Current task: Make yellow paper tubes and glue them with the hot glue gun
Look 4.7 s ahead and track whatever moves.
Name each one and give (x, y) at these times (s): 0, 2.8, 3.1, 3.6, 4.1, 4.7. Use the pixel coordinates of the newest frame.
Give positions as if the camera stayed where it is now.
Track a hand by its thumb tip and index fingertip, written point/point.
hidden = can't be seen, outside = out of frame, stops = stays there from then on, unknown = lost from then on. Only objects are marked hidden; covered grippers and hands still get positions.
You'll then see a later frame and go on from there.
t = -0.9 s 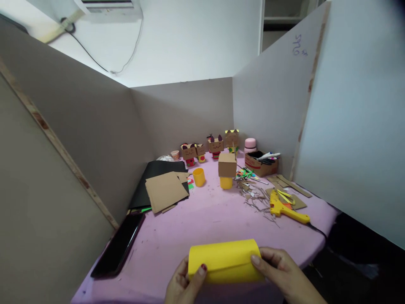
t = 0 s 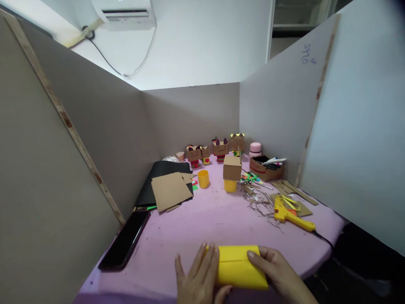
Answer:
yellow paper tube: (235, 266) (234, 259) (231, 251) (230, 258) (235, 257) (245, 263)
left hand: (225, 277)/(222, 252) (212, 277)/(189, 238) (233, 280)/(212, 227) (222, 220)/(218, 206) (244, 247)/(244, 225) (230, 228)/(233, 235)
right hand: (248, 253)/(237, 258) (243, 266)/(233, 270) (243, 267)/(232, 251) (232, 220)/(228, 216) (239, 219)/(239, 229) (232, 228)/(232, 235)

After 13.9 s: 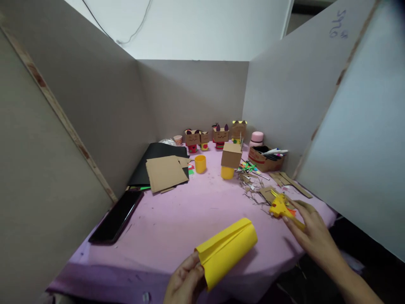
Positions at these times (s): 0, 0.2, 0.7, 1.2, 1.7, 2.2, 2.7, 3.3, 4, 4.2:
right hand: (284, 218)/(284, 202) (252, 244)/(240, 220) (220, 281)/(202, 253) (223, 283)/(205, 260) (226, 282)/(205, 267) (220, 265)/(206, 244) (228, 290)/(204, 274) (259, 242)/(251, 258) (257, 243)/(259, 261) (256, 243)/(255, 260)

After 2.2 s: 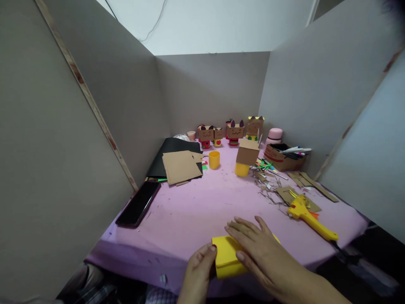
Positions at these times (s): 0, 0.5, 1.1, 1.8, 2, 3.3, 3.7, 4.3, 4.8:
yellow paper tube: (244, 256) (249, 255) (243, 249) (247, 251) (245, 250) hidden hidden (231, 218) (232, 225)
long brown cardboard strip: (320, 187) (320, 187) (320, 187) (320, 187) (320, 187) (308, 169) (320, 171) (266, 209) (252, 199)
left hand: (219, 244)/(228, 244) (224, 246)/(229, 243) (221, 242)/(222, 234) (226, 244)/(228, 238) (225, 243)/(226, 237) unknown
right hand: (238, 257)/(223, 236) (244, 281)/(220, 262) (278, 239)/(268, 253) (275, 240)/(276, 258) (274, 240)/(272, 257) (300, 175)/(302, 172) (316, 178)/(319, 177) (271, 221)/(271, 222) (262, 212)/(257, 220)

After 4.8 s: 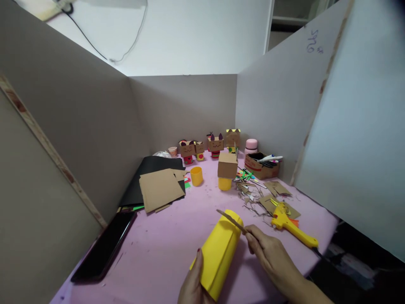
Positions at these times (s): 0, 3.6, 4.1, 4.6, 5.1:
yellow paper tube: (218, 255) hidden hidden (223, 261) (229, 271)
long brown cardboard strip: (234, 223) (276, 184) (293, 196) stops
right hand: (247, 235)/(244, 244) (279, 204)/(279, 202) (270, 203)/(263, 205) (245, 249)/(240, 257) (244, 278)/(229, 266)

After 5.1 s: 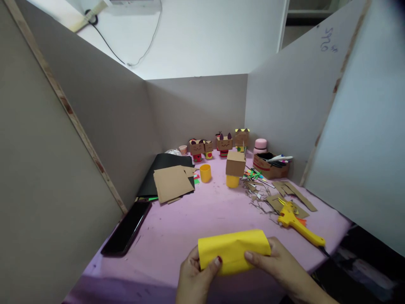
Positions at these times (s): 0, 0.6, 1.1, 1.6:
left hand: (223, 256)/(221, 246) (217, 252)/(200, 235) (203, 246)/(198, 233) (182, 245)/(184, 271)
right hand: (246, 258)/(233, 249) (248, 251)/(237, 250) (253, 242)/(241, 246) (255, 239)/(245, 240)

